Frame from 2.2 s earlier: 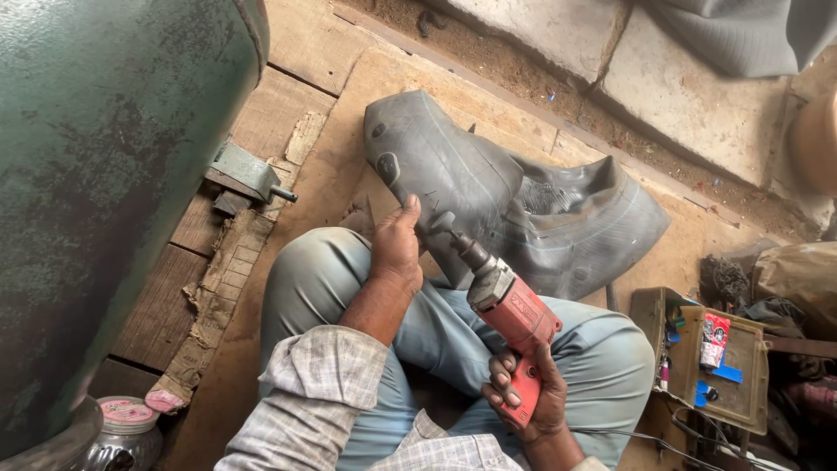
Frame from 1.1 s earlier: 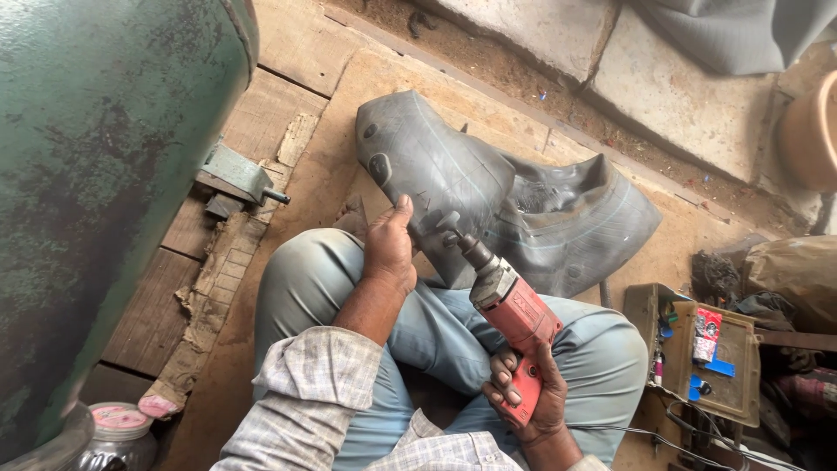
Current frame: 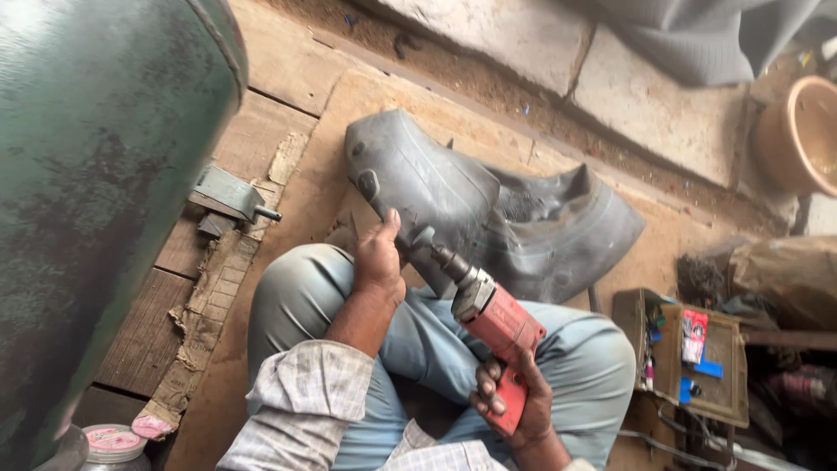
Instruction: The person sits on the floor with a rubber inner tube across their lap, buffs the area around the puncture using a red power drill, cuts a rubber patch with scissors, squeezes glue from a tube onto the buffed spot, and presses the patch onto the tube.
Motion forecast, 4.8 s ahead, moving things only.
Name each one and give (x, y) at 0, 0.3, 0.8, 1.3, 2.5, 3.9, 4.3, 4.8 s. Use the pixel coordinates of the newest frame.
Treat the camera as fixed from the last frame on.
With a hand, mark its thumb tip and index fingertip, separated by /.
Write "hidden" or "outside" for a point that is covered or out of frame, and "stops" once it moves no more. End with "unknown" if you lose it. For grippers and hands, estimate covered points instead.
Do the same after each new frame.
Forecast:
red power drill: (497, 321) (502, 309) (504, 314) (506, 315) (498, 311) (509, 314) stops
left hand: (391, 210)/(413, 215) (395, 211)/(421, 212) (393, 212)/(418, 215) (391, 212)/(412, 212) (395, 211)/(416, 215) (395, 208)/(384, 206) (416, 238)/(417, 216) (368, 200)/(377, 194)
right hand: (533, 351)/(497, 372) (537, 339)/(503, 361) (540, 343)/(506, 367) (542, 346)/(508, 366) (536, 341)/(502, 365) (549, 345)/(511, 364) stops

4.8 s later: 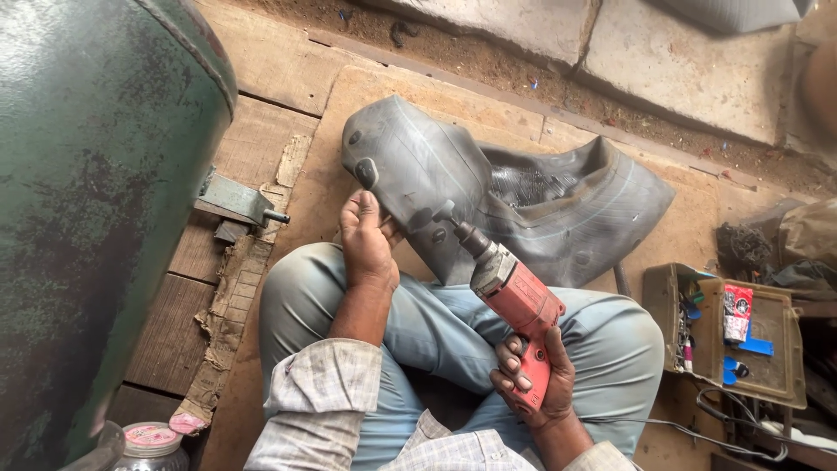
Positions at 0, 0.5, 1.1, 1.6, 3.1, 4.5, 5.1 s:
red power drill: (518, 297) (503, 296) (501, 296) (499, 302) (505, 298) stops
left hand: (365, 192)/(374, 186) (389, 200)/(406, 201) stops
right hand: (558, 328)/(520, 348) (547, 323)/(513, 349) (543, 322)/(510, 348) (537, 327)/(506, 355) (545, 325)/(513, 351) stops

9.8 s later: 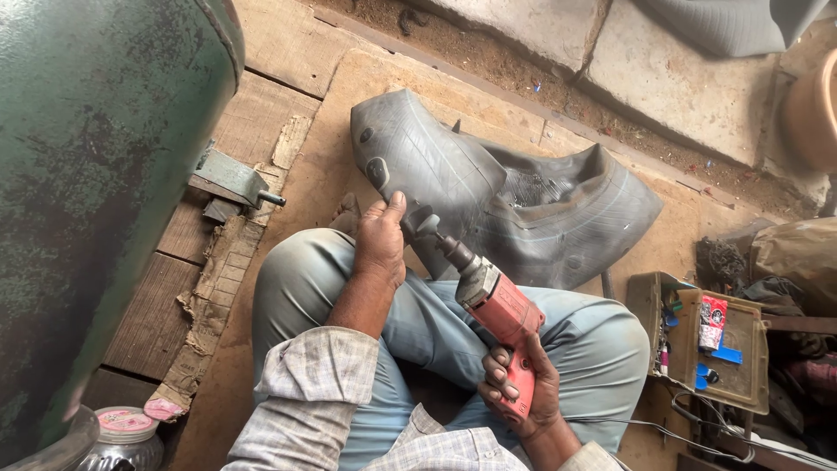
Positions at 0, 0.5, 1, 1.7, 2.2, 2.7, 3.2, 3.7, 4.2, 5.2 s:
red power drill: (501, 307) (500, 294) (506, 297) (503, 293) (502, 291) (511, 292) (517, 292) (507, 290) (493, 286) (494, 285)
left hand: (397, 192)/(413, 198) (398, 192)/(417, 194) (397, 193)/(415, 196) (399, 193)/(420, 198) (401, 193)/(420, 199) (410, 211)/(369, 165) (403, 191)/(402, 189) (389, 182)/(404, 189) (397, 185)/(419, 190) (402, 185)/(424, 194)
right hand: (537, 333)/(508, 361) (538, 322)/(505, 347) (544, 324)/(511, 348) (540, 320)/(507, 346) (539, 319)/(506, 345) (548, 320)/(514, 342) (556, 324)/(516, 342) (550, 321)/(511, 342) (531, 315)/(499, 343) (532, 315)/(498, 338)

